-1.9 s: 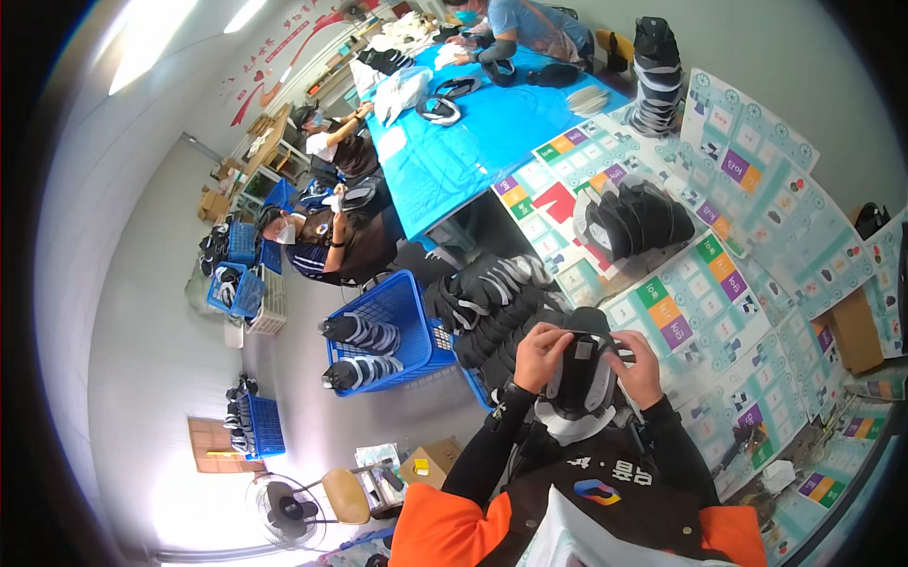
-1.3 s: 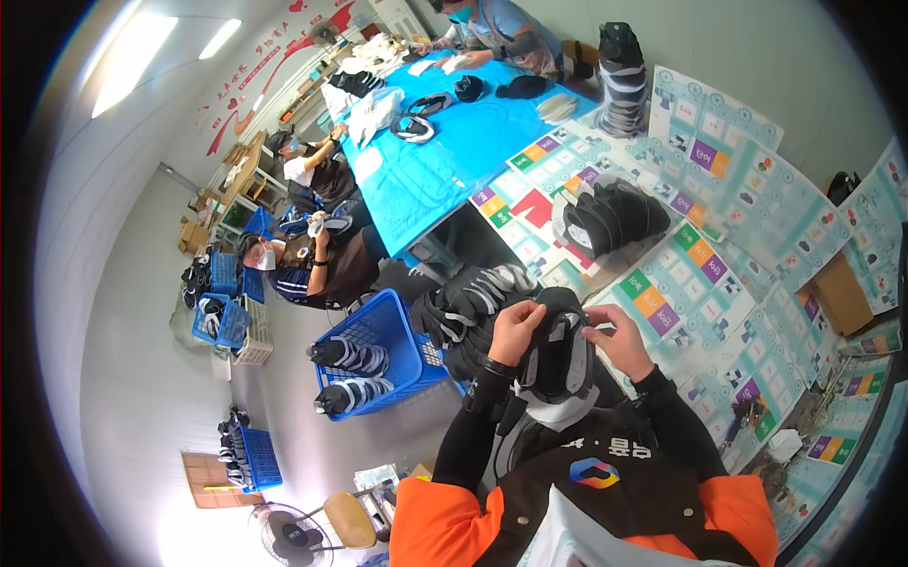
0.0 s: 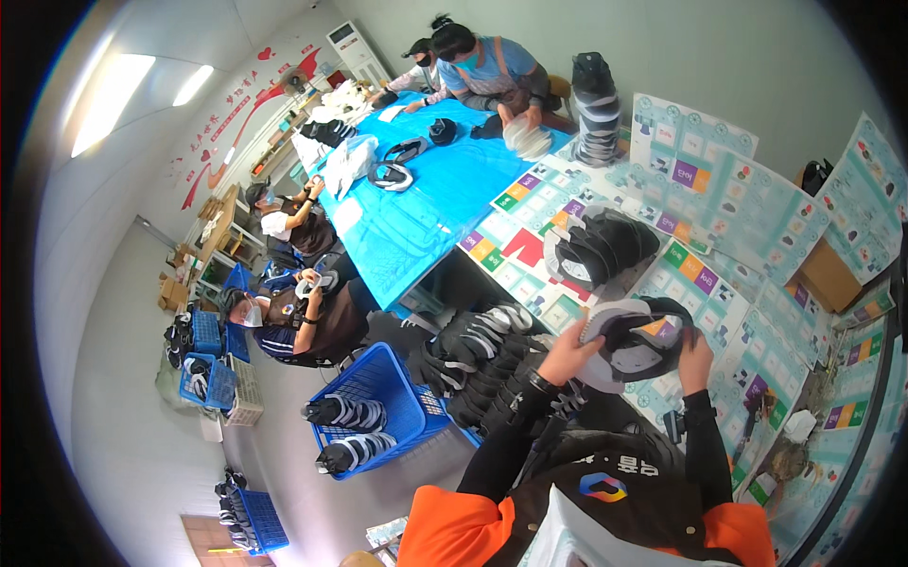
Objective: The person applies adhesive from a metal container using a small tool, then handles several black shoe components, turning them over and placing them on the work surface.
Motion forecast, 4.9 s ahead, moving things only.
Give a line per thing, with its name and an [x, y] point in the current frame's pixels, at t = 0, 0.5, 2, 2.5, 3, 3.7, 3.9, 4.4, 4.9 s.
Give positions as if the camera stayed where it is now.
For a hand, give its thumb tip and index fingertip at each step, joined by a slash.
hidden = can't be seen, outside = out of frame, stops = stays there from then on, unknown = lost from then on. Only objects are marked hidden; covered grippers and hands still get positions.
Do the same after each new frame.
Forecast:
black shoe upper with grey lining: [634, 342] [658, 347] [714, 355] [711, 356] [709, 355] [706, 355] [705, 355] [714, 355] [718, 354]
metal adhesive spray gun: [758, 408] [758, 408] [723, 389] [724, 385] [721, 384] [711, 386] [713, 387] [721, 384] [725, 386]
left hand: [597, 339]/[595, 317] [636, 325]/[616, 335] [723, 344]/[719, 339] [718, 344]/[713, 338] [712, 344]/[711, 337] [712, 343]/[707, 337] [711, 343]/[706, 336] [720, 342]/[714, 335] [723, 343]/[717, 337]
right hand: [688, 330]/[690, 329] [717, 407]/[726, 396] [712, 402]/[707, 404] [715, 398]/[713, 397] [713, 395]/[710, 394] [705, 396]/[702, 394] [707, 399]/[701, 402] [716, 397]/[716, 396] [716, 401]/[718, 399]

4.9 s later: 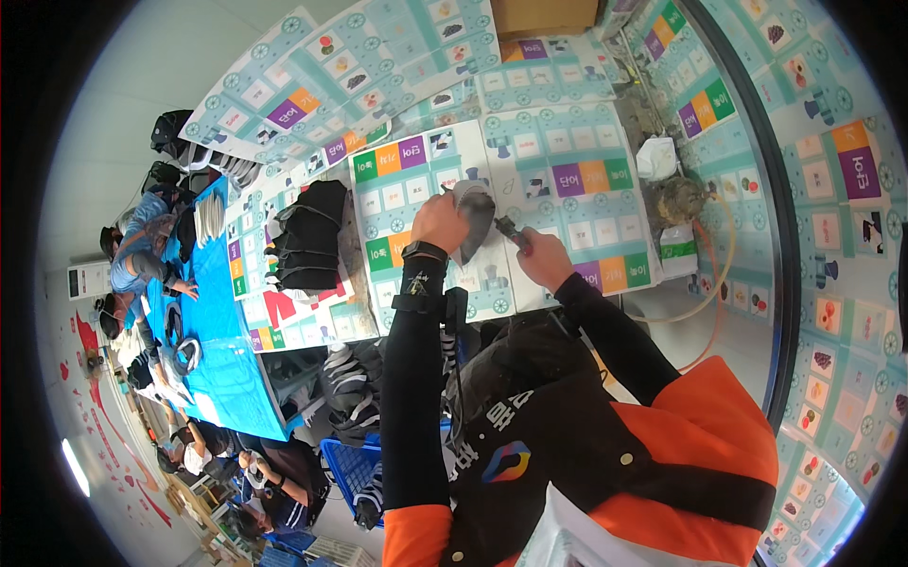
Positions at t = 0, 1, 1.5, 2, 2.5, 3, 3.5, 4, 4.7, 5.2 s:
black shoe upper with grey lining: [474, 215] [483, 200] [410, 284] [387, 369] [365, 372] [195, 370] [204, 402] stops
metal adhesive spray gun: [514, 235] [521, 240] [590, 196] hidden hidden hidden [572, 216] stops
black shoe upper with grey lining: hidden hidden hidden hidden hidden hidden [312, 276] [296, 301] [294, 329] [273, 373]
left hand: [462, 208]/[453, 207] [476, 206]/[468, 206] [362, 344]/[361, 341] [372, 426]/[376, 416] [356, 420]/[352, 412] [318, 316]/[306, 313] [291, 285]/[283, 280] [291, 284]/[281, 275] [305, 301]/[300, 294] [364, 354]/[344, 346]
right hand: [523, 251]/[525, 245] [531, 249]/[527, 239] [595, 204]/[600, 191] [368, 357]/[270, 442] [269, 462]/[293, 446] [338, 372]/[323, 354] [427, 325]/[420, 322] [390, 323]/[387, 321] [269, 434]/[219, 417] [340, 394]/[325, 376]

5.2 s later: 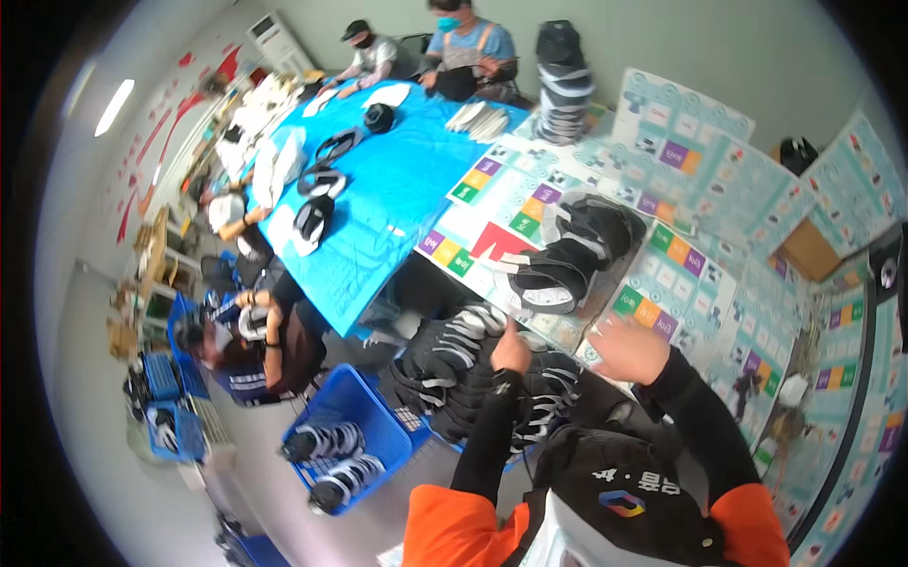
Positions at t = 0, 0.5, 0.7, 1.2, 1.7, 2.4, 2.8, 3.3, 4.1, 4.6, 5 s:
black shoe upper with grey lining: [545, 286] [545, 286] [545, 286] [542, 271] [550, 246] [609, 353] [626, 382] [640, 384] [646, 346] [643, 345] [659, 344]
left hand: [525, 343]/[510, 320] [383, 274]/[310, 288] [439, 244]/[415, 236] [550, 257]/[552, 247] [551, 242]/[557, 235] [595, 332]/[588, 312] [618, 351]/[617, 336] [628, 347]/[621, 348] [604, 352]/[585, 312] [625, 350]/[614, 325] [657, 331]/[641, 317]
right hand: [598, 366]/[596, 339] [611, 372]/[607, 350] [632, 369]/[631, 345] [659, 392]/[663, 376] [660, 388]/[664, 372] [643, 332]/[648, 312] [661, 345]/[660, 333] [672, 344]/[670, 344] [710, 316]/[711, 299] [693, 338]/[698, 332] [693, 349]/[694, 333]

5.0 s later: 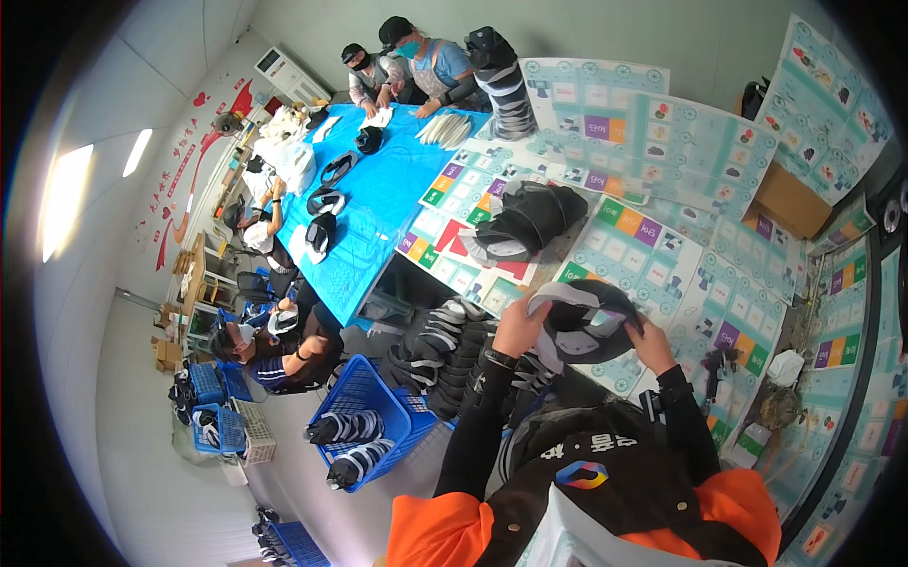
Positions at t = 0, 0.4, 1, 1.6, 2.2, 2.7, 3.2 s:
metal adhesive spray gun: [717, 363] [718, 357] [721, 361] [691, 344] [661, 333] stops
black shoe upper with grey lining: [585, 322] [598, 304] [591, 296] [632, 297] [645, 302] stops
left hand: [549, 305]/[541, 294] [577, 290]/[565, 284] [564, 279]/[552, 269] [622, 276]/[613, 272] [652, 287]/[632, 279] stops
right hand: [628, 326]/[634, 310] [700, 380]/[717, 365] [711, 379]/[728, 369] [680, 358]/[681, 348] [655, 347]/[652, 343] stops

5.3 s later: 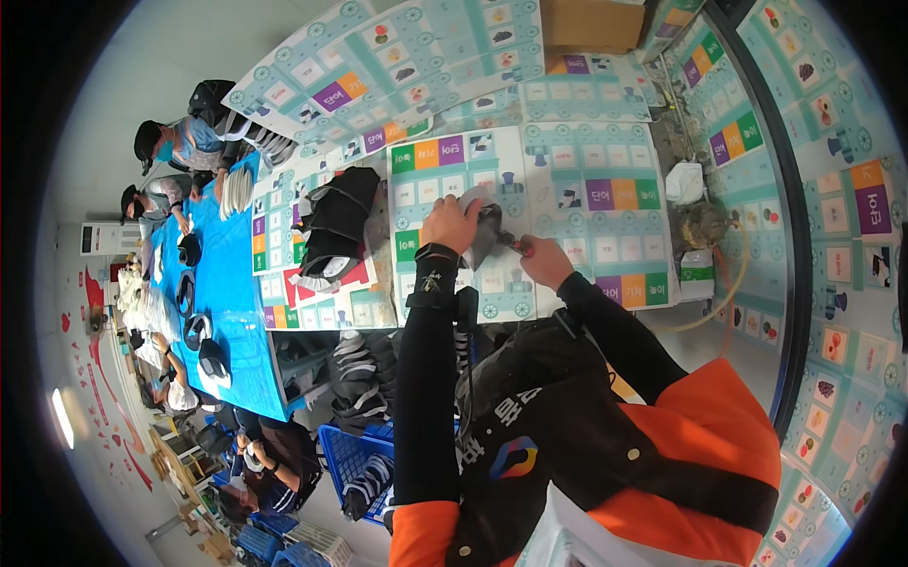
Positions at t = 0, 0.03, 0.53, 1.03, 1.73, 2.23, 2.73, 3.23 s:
metal adhesive spray gun: [514, 242] [513, 242] [520, 242] [559, 237] [606, 219] [587, 228] [581, 247] [581, 247]
black shoe upper with grey lining: [482, 225] [482, 226] [485, 226] [451, 249] [331, 369] [171, 321] [149, 353] [149, 353]
black shoe upper with grey lining: [328, 261] [328, 261] [328, 261] [328, 261] [328, 261] [328, 261] [337, 285] [447, 320]
left hand: [477, 203]/[453, 211] [477, 203]/[452, 211] [478, 204]/[455, 211] [431, 256]/[420, 251] [356, 390]/[351, 388] [312, 293]/[293, 284] [326, 298]/[313, 287] [425, 319]/[413, 311]
right hand: [526, 254]/[525, 248] [526, 254]/[525, 248] [531, 254]/[530, 249] [567, 249]/[563, 241] [594, 245]/[595, 238] [583, 259]/[581, 248] [499, 290]/[499, 279] [451, 289]/[453, 280]

